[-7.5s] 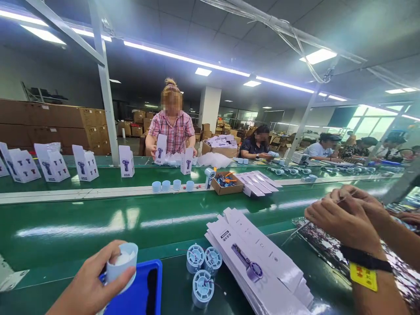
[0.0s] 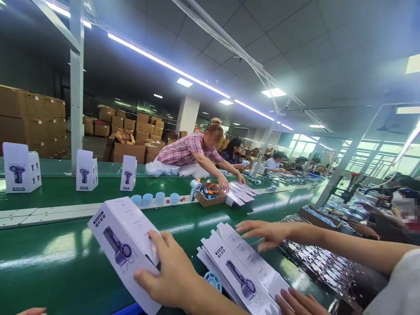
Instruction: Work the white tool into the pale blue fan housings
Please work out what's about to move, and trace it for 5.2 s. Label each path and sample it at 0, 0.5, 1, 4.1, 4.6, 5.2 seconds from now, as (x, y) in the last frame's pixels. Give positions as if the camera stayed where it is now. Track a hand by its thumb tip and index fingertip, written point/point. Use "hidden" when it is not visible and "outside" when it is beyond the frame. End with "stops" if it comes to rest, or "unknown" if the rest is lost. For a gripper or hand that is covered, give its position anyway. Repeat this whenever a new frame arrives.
white printed fan carton: (128, 248) (130, 245) (65, 294) (108, 213) stops
white printed fan carton: hidden hidden hidden (174, 296) outside (167, 313)
right hand: (135, 282)/(148, 234) (132, 256)/(146, 228) (65, 304)/(99, 267) (194, 271)/(191, 230) unknown

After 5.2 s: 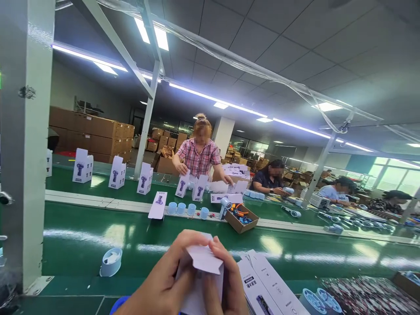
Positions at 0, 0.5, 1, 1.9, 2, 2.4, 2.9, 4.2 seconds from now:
white printed fan carton: (202, 276) (202, 266) (212, 266) (227, 260) (225, 269) (211, 285) (193, 283) hidden
left hand: (194, 264)/(208, 245) (201, 253)/(206, 244) (207, 260)/(207, 231) (224, 291)/(221, 237) outside/(224, 235) outside/(225, 257) outside/(208, 269) unknown
right hand: (213, 273)/(213, 248) (215, 261)/(216, 246) (229, 259)/(231, 242) (251, 273)/(255, 265) (254, 269)/(254, 254) (236, 276)/(233, 244) (258, 288)/(240, 248) unknown

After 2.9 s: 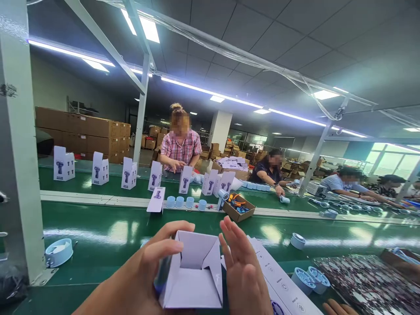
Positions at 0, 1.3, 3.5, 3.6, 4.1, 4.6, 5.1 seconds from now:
pale blue fan housing: (143, 249) (143, 249) (143, 249) (188, 235) (110, 245) outside outside
white pen-shaped tool: hidden hidden hidden hidden (155, 312) outside outside
white printed fan carton: (192, 270) hidden (148, 204) stops

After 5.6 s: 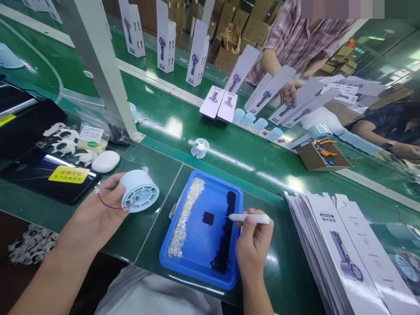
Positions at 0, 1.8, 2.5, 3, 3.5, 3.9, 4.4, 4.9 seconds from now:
pale blue fan housing: (138, 192) (174, 216) (208, 167) (223, 145) (239, 139) stops
pale blue fan housing: (200, 148) (200, 148) (200, 148) (200, 148) (235, 163) (243, 136) (172, 149) (151, 162)
white pen-shaped tool: (249, 218) hidden hidden (228, 187) (226, 181) (223, 182) (223, 184) (238, 205)
left hand: (128, 184)/(131, 174) (170, 208)/(173, 200) unknown

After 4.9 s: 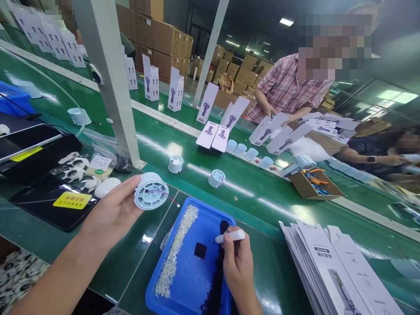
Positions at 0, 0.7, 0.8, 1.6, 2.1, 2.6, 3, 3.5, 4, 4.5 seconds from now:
pale blue fan housing: (151, 192) (169, 205) (171, 206) (181, 213) (171, 256) (173, 185) (180, 183) (192, 180) (208, 176) (208, 176)
pale blue fan housing: (175, 164) (175, 164) (175, 164) (175, 164) (175, 164) (175, 164) (175, 164) (227, 176) (234, 140) (216, 151)
white pen-shaped tool: (230, 236) (217, 249) (223, 254) (220, 257) (213, 245) (209, 237) (233, 232) (222, 213) (218, 214) (241, 242)
left hand: (141, 179)/(149, 175) (160, 191)/(165, 192) (162, 191)/(167, 193) (173, 206)/(178, 206) (153, 217)/(164, 251) (183, 188)/(170, 178) (191, 175)/(200, 169) (218, 183)/(219, 167) (227, 167)/(225, 134) (216, 166)/(232, 149)
right hand: (228, 236)/(226, 232) (216, 252)/(216, 247) (219, 254)/(219, 248) (220, 259)/(223, 255) unknown

